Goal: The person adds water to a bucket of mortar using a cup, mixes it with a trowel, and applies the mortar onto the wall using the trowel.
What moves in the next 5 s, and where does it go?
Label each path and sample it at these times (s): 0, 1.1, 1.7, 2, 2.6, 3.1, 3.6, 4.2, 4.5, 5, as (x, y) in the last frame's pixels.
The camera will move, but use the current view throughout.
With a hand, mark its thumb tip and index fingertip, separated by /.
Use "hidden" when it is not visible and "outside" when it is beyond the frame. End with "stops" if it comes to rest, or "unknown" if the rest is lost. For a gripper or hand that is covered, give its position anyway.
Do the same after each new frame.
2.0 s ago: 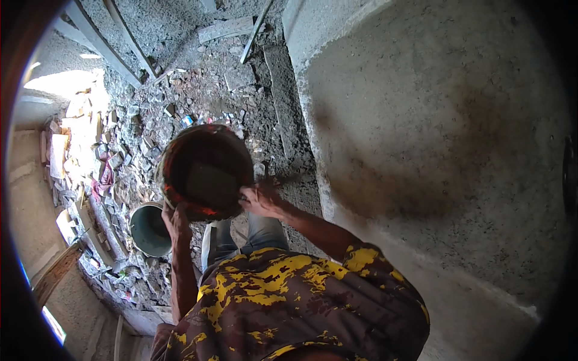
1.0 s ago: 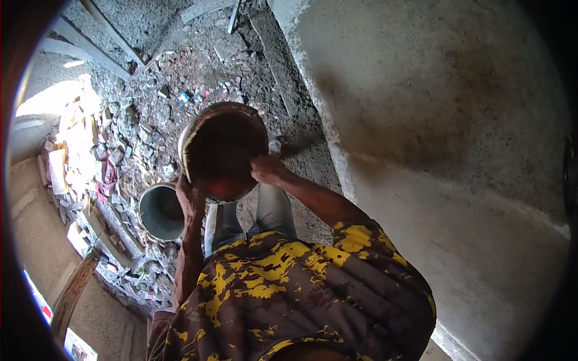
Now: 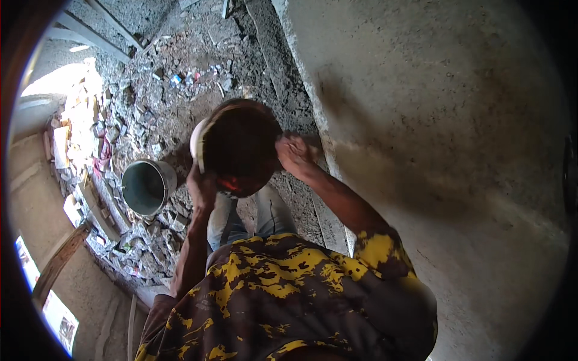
orange mortar bucket: (237, 148) (230, 145) (217, 151) (199, 161) (236, 168) (190, 183) (229, 180) (251, 166) (205, 178) (224, 181)
wooden-handled trowel: (269, 146) (263, 141) (227, 170) (325, 102) (249, 176) (224, 189) (283, 170) (251, 170) (216, 193) (329, 176)
left hand: (211, 171)/(209, 156) (211, 168)/(208, 156) (194, 179)/(193, 171) (184, 186)/(179, 176) (212, 189)/(204, 173) (176, 212)/(171, 199) (208, 203)/(204, 196) (219, 186)/(219, 178) (184, 204)/(179, 193) (203, 205)/(199, 194)
right hand: (285, 157)/(284, 152) (283, 158)/(283, 155) (250, 187)/(250, 180) (324, 124)/(322, 129) (258, 180)/(259, 182) (246, 204)/(244, 206) (307, 193)/(307, 188) (266, 195)/(270, 190) (242, 214)/(242, 206) (338, 208)/(341, 207)

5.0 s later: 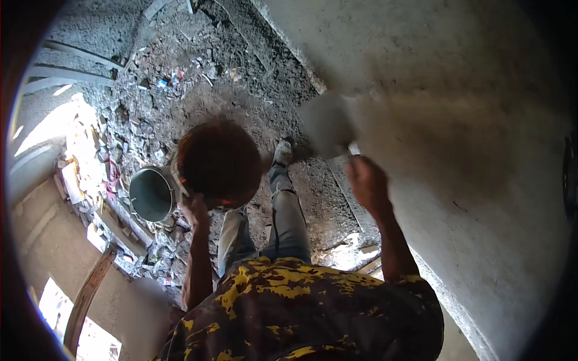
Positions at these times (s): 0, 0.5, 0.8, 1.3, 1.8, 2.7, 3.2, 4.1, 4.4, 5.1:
orange mortar bucket: (218, 164) (235, 151) (191, 175) (186, 181) (229, 156) (162, 178) (178, 163) (172, 165) (158, 192) (228, 148)
wooden-handled trowel: (330, 129) (249, 159) (194, 183) (500, 141) (266, 123) (180, 167) (181, 172) (193, 145) (157, 216) (269, 121)
left hand: (199, 194)/(194, 184) (213, 174)/(202, 154) (169, 211)/(165, 199) (168, 215)/(161, 204) (195, 185)/(193, 155) (145, 210)/(138, 185) (157, 195)/(149, 168) (153, 199)/(150, 184) (151, 234)/(147, 225) (209, 185)/(200, 169)
right hand: (348, 166)/(353, 164) (267, 175)/(267, 172) (223, 200)/(229, 197) (475, 168)/(467, 163) (281, 156)/(281, 142) (194, 173)/(201, 179) (196, 180)/(202, 186) (218, 174)/(222, 164) (190, 235)/(196, 228) (301, 144)/(295, 129)

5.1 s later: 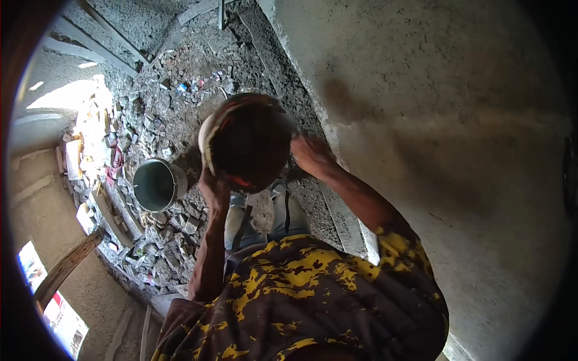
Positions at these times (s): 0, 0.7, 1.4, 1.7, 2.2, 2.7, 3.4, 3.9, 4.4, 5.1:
orange mortar bucket: (246, 143) (195, 160) (248, 136) (263, 132) (181, 172) (203, 155) (239, 119) (215, 109) (215, 116) (229, 112)
wooden-handled trowel: (278, 131) (197, 165) (282, 127) (265, 151) (190, 177) (422, 34) (263, 84) (230, 107) (241, 111) (226, 126)
left hand: (224, 169)/(219, 155) (174, 194)/(171, 188) (221, 160)/(220, 149) (245, 154)/(241, 130) (165, 206)/(162, 201) (182, 188)/(178, 180) (203, 142)/(205, 118) (183, 140)/(183, 118) (183, 142)/(183, 123) (190, 141)/(188, 117)
right hand: (301, 153)/(298, 141) (228, 183)/(232, 179) (302, 148)/(303, 143) (263, 150)/(264, 147) (225, 190)/(226, 186) (406, 72)/(404, 78) (265, 107)/(267, 99) (238, 123)/(241, 122) (245, 123)/(249, 119) (224, 130)/(227, 131)

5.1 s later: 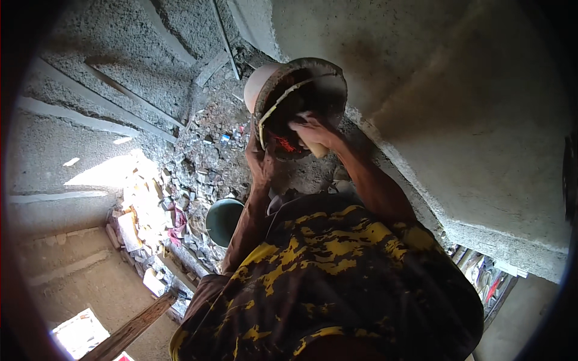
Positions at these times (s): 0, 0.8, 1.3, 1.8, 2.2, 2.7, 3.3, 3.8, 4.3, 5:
orange mortar bucket: (296, 105) (304, 123) (248, 206) (279, 194) (282, 171) (271, 165) (293, 122) (293, 113) stops
wooden-handled trowel: (294, 125) (299, 132) (274, 206) (335, 215) (362, 219) (383, 221) (354, 133) (333, 119) (349, 130) (327, 116)
left hand: (272, 135)/(263, 120) (275, 147)/(274, 140) (241, 238)/(243, 234) (281, 228)/(270, 223) (277, 207)/(269, 204) (261, 187)/(253, 180) (287, 131)/(280, 131) (295, 116)/(289, 117) (294, 112)/(288, 110) (293, 109)/(282, 108)
right hand: (293, 127)/(295, 130) (317, 153)/(319, 142) (322, 204)/(321, 207) unknown

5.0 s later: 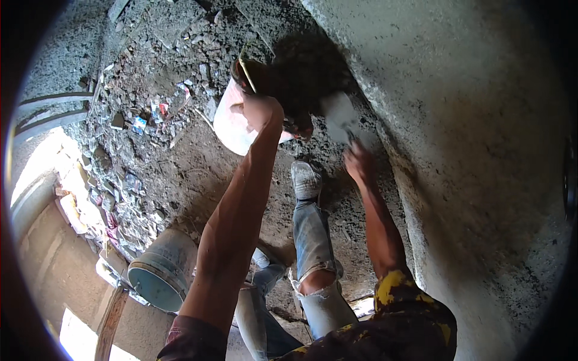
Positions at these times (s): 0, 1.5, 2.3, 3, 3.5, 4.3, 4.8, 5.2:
orange mortar bucket: (260, 108) (257, 91) (256, 95) (237, 109) (210, 163) stops
wooden-handled trowel: (341, 120) (290, 54) (309, 60) (294, 93) (244, 162) (223, 169) stops
small plastic cup: hidden hidden hidden hidden hidden hidden (162, 257) (166, 277)
left hand: (266, 101)/(240, 89) (255, 78)/(245, 69) (251, 78)/(242, 72) (252, 84)/(241, 80) (201, 219)/(198, 206) (165, 290)/(161, 294) (168, 291)/(166, 293) (169, 291)/(167, 292)
right hand: (347, 151)/(349, 139) (298, 44)/(302, 43) (319, 45)/(325, 44) (322, 122)/(326, 111) (277, 184)/(281, 172) (170, 250)/(171, 246) (166, 262)/(166, 257) (169, 286)/(169, 279)

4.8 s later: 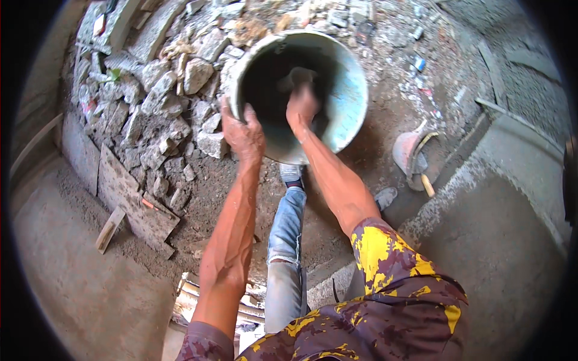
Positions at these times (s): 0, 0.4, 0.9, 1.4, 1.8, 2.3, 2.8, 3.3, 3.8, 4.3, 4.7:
orange mortar bucket: (418, 159) (418, 159) (418, 159) (418, 159) (418, 159) (418, 159) (418, 159) (418, 159) (425, 162) (414, 163) (403, 163)
wooden-handled trowel: (422, 171) (422, 171) (422, 171) (422, 171) (422, 171) (422, 171) (422, 171) (430, 169) (422, 172) (406, 159) (396, 166)
large green water bucket: (298, 97) (276, 88) (277, 88) (303, 94) (285, 120) (272, 91) (257, 86) stops
small plastic cup: (299, 81) (416, 175) (454, 211) (298, 101) (353, 136) (427, 195) (385, 160) hidden hidden hidden hidden
left hand: (247, 106)/(223, 97) (235, 103)/(218, 94) (234, 102)/(218, 96) (255, 104)/(240, 95) (239, 137)/(224, 127) (230, 105)/(208, 100) (309, 216)/(285, 204) (404, 169)/(386, 152) (407, 161)/(406, 151) (391, 169)/(393, 158) (379, 172)/(365, 156)
right hand: (293, 89)/(296, 86) (423, 190)/(424, 185) (461, 196)/(458, 201) (316, 92)/(318, 89) (295, 101)/(296, 98) (433, 200)/(435, 197) (384, 174)/(384, 169) (434, 172)/(439, 168) (436, 180)/(435, 180) (416, 179)/(415, 179) (410, 171)/(410, 170)

